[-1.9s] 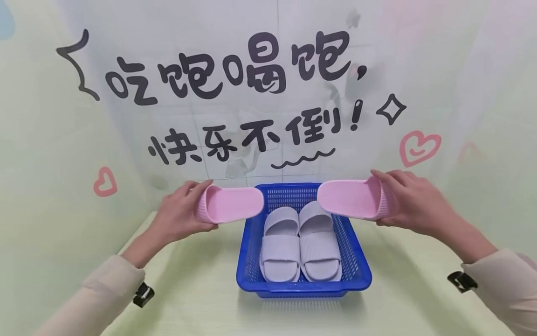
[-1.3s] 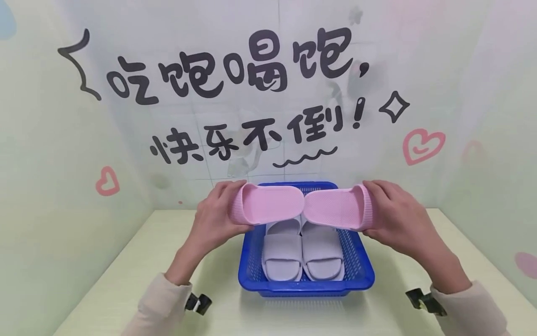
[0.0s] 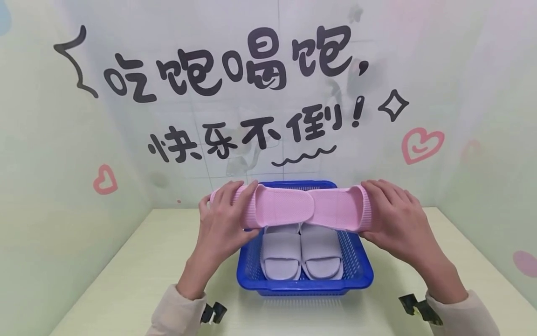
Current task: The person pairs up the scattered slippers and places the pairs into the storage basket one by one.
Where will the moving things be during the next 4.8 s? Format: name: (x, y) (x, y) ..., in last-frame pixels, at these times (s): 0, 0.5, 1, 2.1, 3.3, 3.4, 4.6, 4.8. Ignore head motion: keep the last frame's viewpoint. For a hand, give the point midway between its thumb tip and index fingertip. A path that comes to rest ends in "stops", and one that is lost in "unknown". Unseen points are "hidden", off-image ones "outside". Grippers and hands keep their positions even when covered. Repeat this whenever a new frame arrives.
pink slipper: (265, 206) (266, 208) (267, 207) (269, 207) (272, 209) (272, 209) (277, 212) (278, 211)
left hand: (251, 207) (252, 207) (253, 208) (251, 208) (256, 210) (256, 210) (261, 212) (262, 212)

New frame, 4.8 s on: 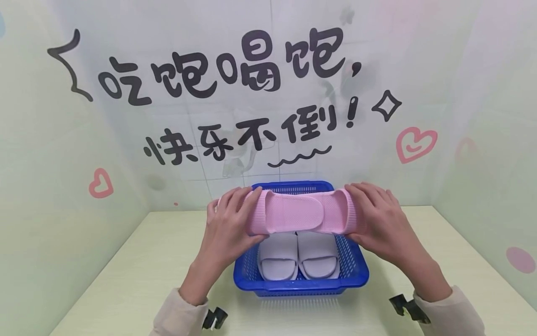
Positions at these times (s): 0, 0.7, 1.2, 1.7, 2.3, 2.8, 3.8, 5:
pink slipper: (274, 212) (275, 213) (276, 213) (277, 215) (278, 215) (278, 215) (279, 216) (283, 218)
left hand: (257, 213) (258, 214) (260, 214) (262, 216) (263, 216) (263, 216) (264, 216) (269, 218)

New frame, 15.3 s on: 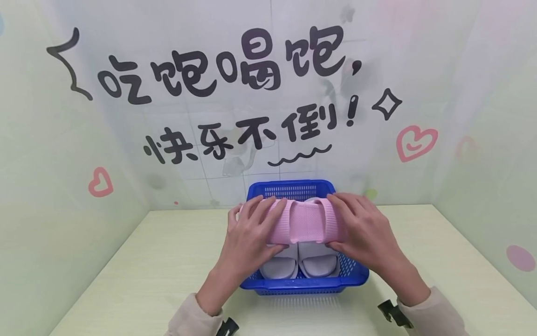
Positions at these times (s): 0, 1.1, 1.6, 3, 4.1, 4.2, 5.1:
right hand: (319, 221) (316, 222) (316, 223) (314, 225) (313, 227) (314, 226) (311, 234)

